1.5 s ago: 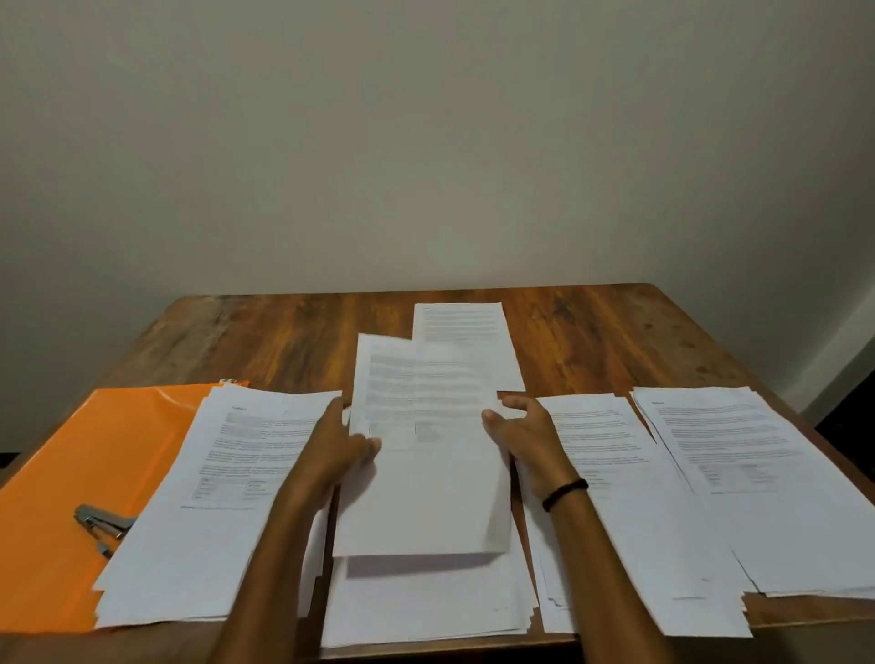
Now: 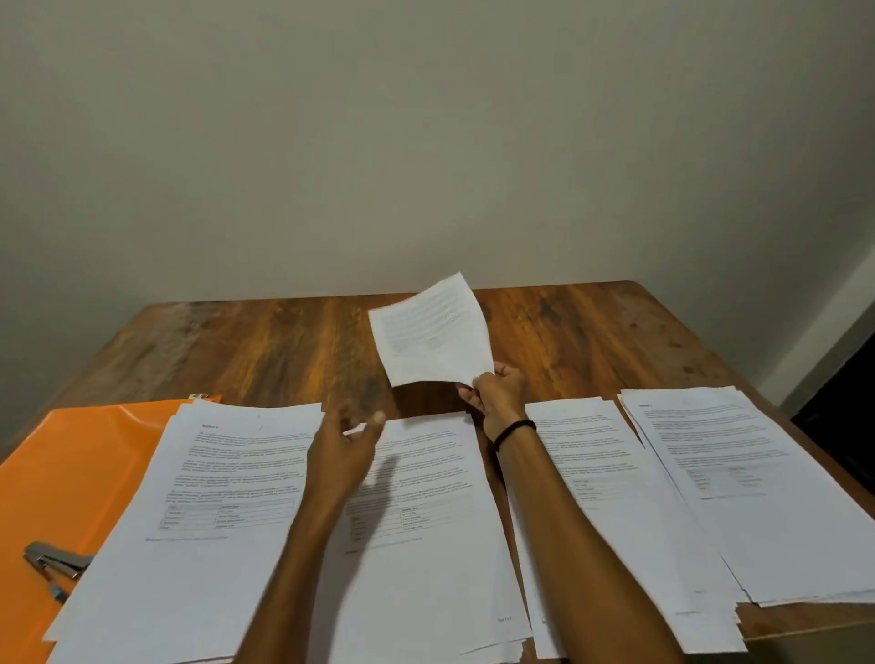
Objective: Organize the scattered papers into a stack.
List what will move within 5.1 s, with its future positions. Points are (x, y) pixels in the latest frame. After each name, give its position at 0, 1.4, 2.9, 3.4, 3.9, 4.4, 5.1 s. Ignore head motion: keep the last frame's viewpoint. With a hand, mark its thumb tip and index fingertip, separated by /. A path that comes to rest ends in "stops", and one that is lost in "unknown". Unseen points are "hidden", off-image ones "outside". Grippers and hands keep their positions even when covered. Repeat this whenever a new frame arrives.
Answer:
printed paper sheet: (432, 335) (258, 457) hidden hidden hidden hidden hidden
stack of printed papers: (198, 527) (198, 527) (203, 465) (182, 408) (212, 531) (198, 532) (198, 532)
left hand: (384, 412)/(355, 401) (201, 464)/(170, 410) (128, 472)/(133, 440) (119, 460)/(70, 434) (138, 528)/(98, 517) (373, 519)/(349, 486) (357, 496)/(355, 472)
right hand: (472, 378)/(480, 366) (332, 464)/(346, 458) (241, 491)/(307, 436) (260, 450)/(273, 422) (298, 503)/(312, 526) (428, 484)/(475, 462) (453, 478)/(449, 468)

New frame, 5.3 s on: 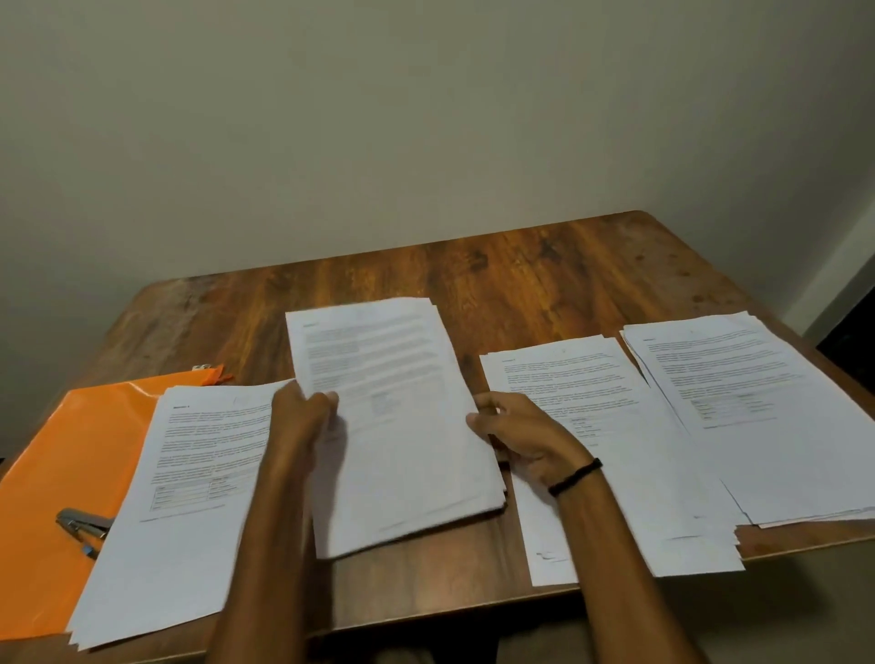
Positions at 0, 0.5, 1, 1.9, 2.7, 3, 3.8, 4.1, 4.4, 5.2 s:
stack of printed papers: (394, 422) (458, 274) (487, 270) (480, 278) stops
stack of printed papers: (608, 452) (608, 452) (608, 452) (632, 440) (622, 441) (613, 446) (608, 354) (587, 318) (557, 367) (607, 266)
left hand: (334, 399)/(333, 379) (420, 284)/(418, 264) (467, 334)/(457, 327) (608, 424)/(541, 391) (588, 421)/(568, 394) (574, 425)/(554, 395) (558, 364)/(515, 347) (519, 343)/(508, 319) (497, 378)/(496, 356) (531, 375)/(530, 355)
right hand: (467, 418)/(458, 413) (514, 278)/(509, 276) (539, 267)/(541, 273) (721, 389)/(752, 377) (670, 395)/(688, 404) (653, 395)/(677, 414) (657, 361)/(665, 326) (631, 348)/(649, 319) (624, 394)/(624, 385) (647, 294)/(647, 290)

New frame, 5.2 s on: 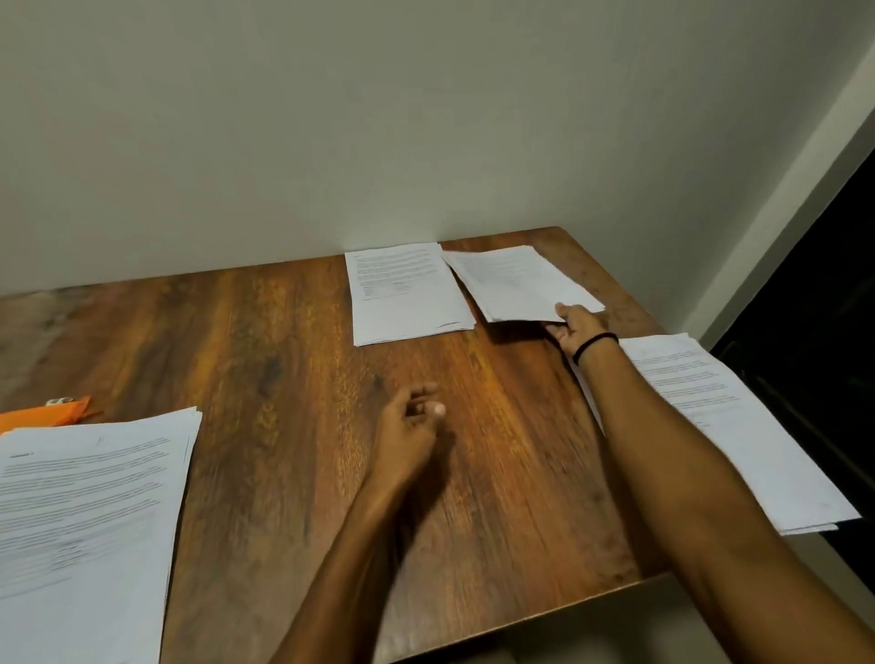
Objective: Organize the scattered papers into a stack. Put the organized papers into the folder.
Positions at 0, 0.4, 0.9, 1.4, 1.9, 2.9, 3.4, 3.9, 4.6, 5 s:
stack of printed papers: (82, 548) (82, 548) (82, 548) (93, 539) (234, 521) (276, 530) (266, 518) (258, 532) (264, 521) (265, 516)
left hand: (437, 405)/(437, 383) (422, 449)/(430, 429) (354, 465)/(361, 448) (21, 550)/outside (194, 533)/(154, 530) (201, 488)/(165, 465) (185, 485)/(162, 473) (98, 493)/(158, 484) (176, 500)/(116, 464) (172, 501)/(181, 487)
right hand: (557, 314)/(558, 308) (572, 316)/(581, 314) (447, 359)/(438, 359) (261, 498)/(250, 499) (304, 461)/(308, 483) (282, 437)/(313, 404) (255, 422)/(265, 409) (156, 525)/(203, 454) (271, 458)/(273, 422) (282, 426)/(301, 393)

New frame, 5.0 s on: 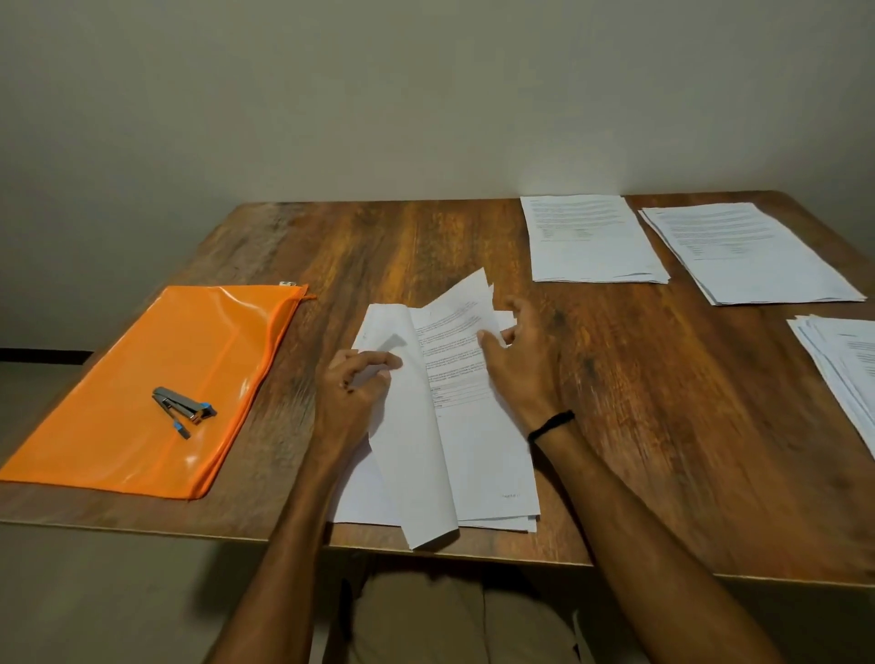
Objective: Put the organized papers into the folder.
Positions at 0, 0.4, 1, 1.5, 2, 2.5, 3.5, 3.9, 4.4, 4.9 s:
stack of printed papers: (435, 418) (435, 416) (431, 416) (432, 418) (412, 416) (428, 418) (424, 413) (410, 419) (427, 412) (420, 412)
printed paper sheet: hidden hidden hidden (474, 419) (559, 402) (638, 409) (654, 512) stops
printed paper sheet: hidden hidden hidden hidden hidden hidden (480, 400) (570, 391) (656, 400) (694, 419)
left hand: (384, 372)/(397, 359) (380, 364)/(381, 329) (376, 357)/(381, 360) (378, 358)/(359, 334) (355, 363)/(375, 359) (357, 364)/(379, 359) (382, 363)/(366, 333) (379, 360)/(366, 333) (376, 363)/(363, 332) (357, 373)/(356, 328)
right hand: (484, 328)/(503, 303) (469, 333)/(480, 319) (421, 361)/(419, 378) (473, 357)/(487, 347) (564, 347)/(582, 303) (633, 362)/(688, 305) (506, 365)/(518, 364) (624, 332)/(645, 323) (652, 377)/(685, 353) (476, 394)/(489, 380)

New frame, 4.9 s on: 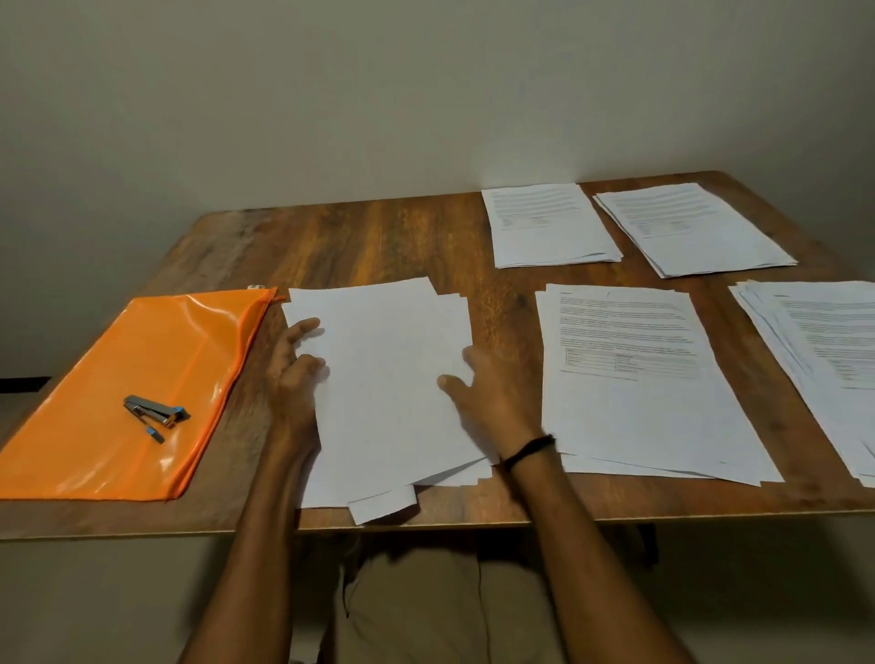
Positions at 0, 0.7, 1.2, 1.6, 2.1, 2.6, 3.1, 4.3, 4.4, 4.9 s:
stack of printed papers: (390, 394) (372, 409) (358, 415) (361, 406) (361, 406) (361, 406) (358, 409) (356, 409) (358, 407) (347, 408)
printed sheet with bold title: hidden hidden hidden hidden hidden hidden hidden (430, 341) (430, 341) (409, 355)
left hand: (326, 362)/(321, 318) (223, 264)/(252, 204) (422, 362)/(416, 333) (376, 348)/(392, 330) (385, 326)/(389, 344) (348, 349)/(354, 348) (358, 336)/(331, 328) (374, 345)/(373, 356) (362, 350)/(367, 357) (395, 354)/(359, 331)
right hand: (442, 374)/(454, 361) (438, 362)/(445, 354) (427, 379)/(464, 362) (414, 379)/(454, 363) (402, 367)/(411, 356) (418, 369)/(436, 341) (377, 373)/(389, 348) (397, 365)/(398, 359) (429, 371)/(448, 360) (401, 373)/(420, 337)

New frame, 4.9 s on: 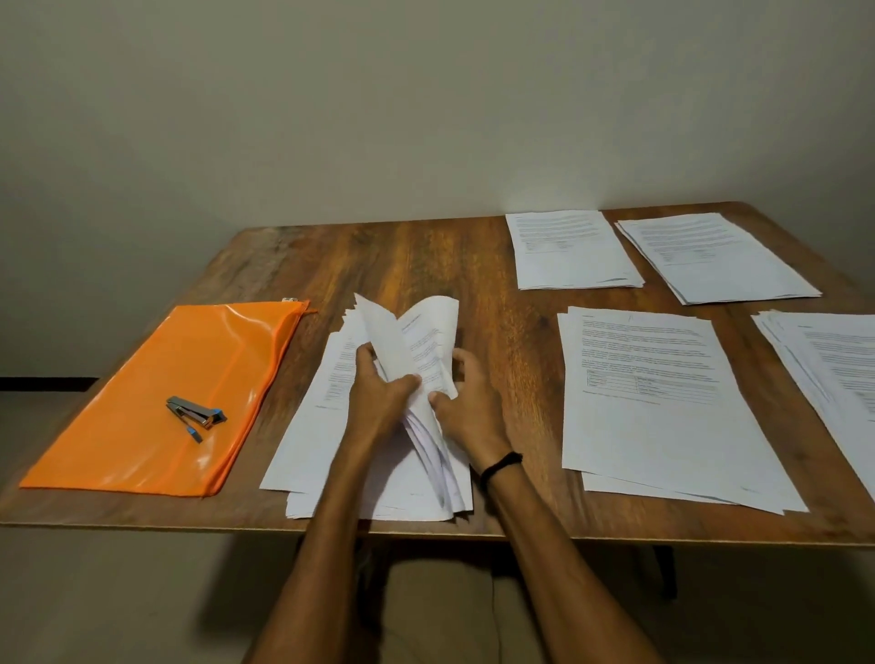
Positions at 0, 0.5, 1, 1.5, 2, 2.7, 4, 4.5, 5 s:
stack of printed papers: (376, 418) (338, 416) (351, 419) stops
printed paper sheet: (663, 404) (663, 404) (663, 404) (651, 396) (654, 384) (686, 399) (753, 290) (587, 307) (532, 371)
printed sheet with bold title: (437, 370) (527, 344) (494, 387) (495, 391) (484, 381) (476, 377) (475, 375) (458, 393) (420, 383)
left hand: (424, 368)/(389, 345) (449, 353)/(405, 312) (452, 365)/(445, 342) (457, 380)/(448, 353) (450, 376)/(437, 355) (443, 374)/(429, 352) (442, 375)/(428, 352) (447, 374)/(439, 356) (414, 357)/(422, 350)
right hand: (429, 387)/(447, 353) (571, 336)/(590, 328) (566, 376)/(581, 367) (672, 377)/(727, 390) (738, 352)/(748, 346) (777, 373)/(773, 366) (826, 276)/(842, 268) (649, 303)/(658, 302) (583, 345)/(596, 335)

